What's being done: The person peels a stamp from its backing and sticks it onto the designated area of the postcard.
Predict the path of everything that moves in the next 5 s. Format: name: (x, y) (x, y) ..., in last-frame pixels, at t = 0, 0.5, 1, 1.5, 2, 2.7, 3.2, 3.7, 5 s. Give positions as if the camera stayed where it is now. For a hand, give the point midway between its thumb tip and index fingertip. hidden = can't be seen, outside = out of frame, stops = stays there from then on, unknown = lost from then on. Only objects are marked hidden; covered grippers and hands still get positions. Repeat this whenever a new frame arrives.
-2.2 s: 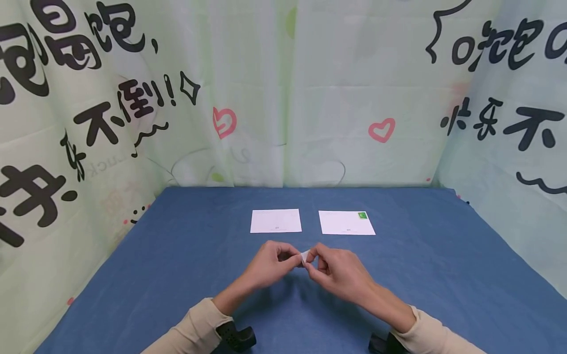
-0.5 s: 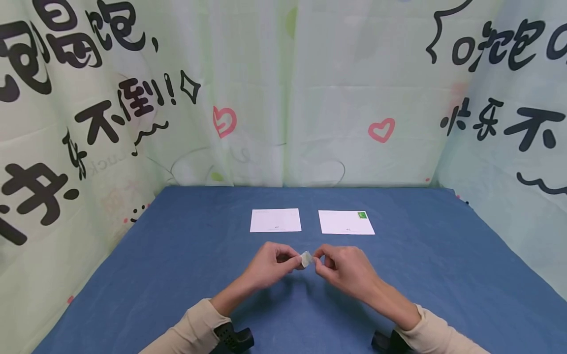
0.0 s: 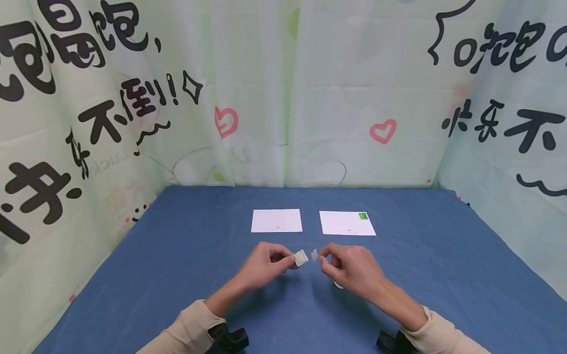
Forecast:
green postage stamp: (300, 258) (300, 257) (303, 259) (304, 261) (306, 263) (306, 267) (308, 264) (309, 257) (307, 237)
small white backing paper: (315, 255) (327, 295) stops
left hand: (304, 259) (303, 258) (307, 260) (310, 261) (311, 263) (310, 263) (299, 257) (292, 248) (275, 232)
right hand: (328, 259) (330, 259) (322, 263) (317, 267) (317, 270) (317, 268) (319, 262) (318, 255) (317, 236)

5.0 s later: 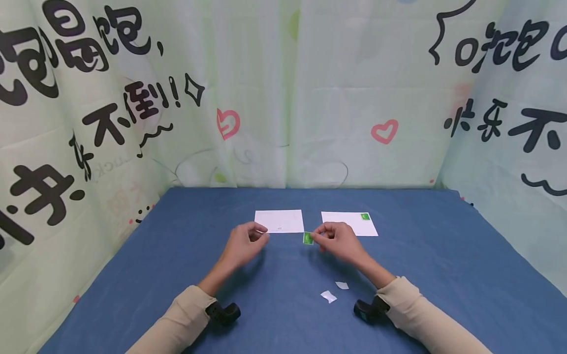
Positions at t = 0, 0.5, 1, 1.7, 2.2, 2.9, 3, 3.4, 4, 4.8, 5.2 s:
green postage stamp: (308, 238) (308, 232) (304, 225) (300, 219) (299, 217) stops
left hand: (276, 233) (269, 225) (268, 220) (271, 218) (272, 217) (273, 220) stops
right hand: (319, 237) (318, 230) (315, 223) (311, 218) (310, 216) stops

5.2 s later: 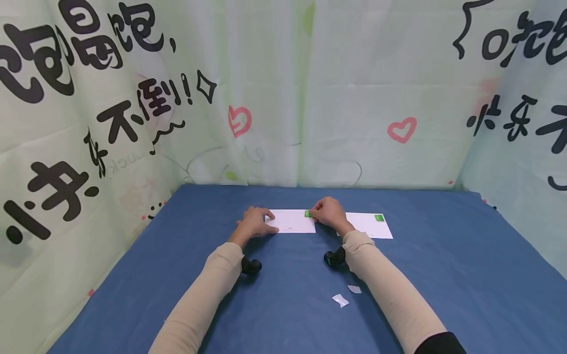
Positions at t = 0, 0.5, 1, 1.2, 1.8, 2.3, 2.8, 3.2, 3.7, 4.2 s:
right hand: (319, 214) (319, 214) (319, 211) (321, 209) (319, 209) (313, 215) (310, 217) (309, 218) stops

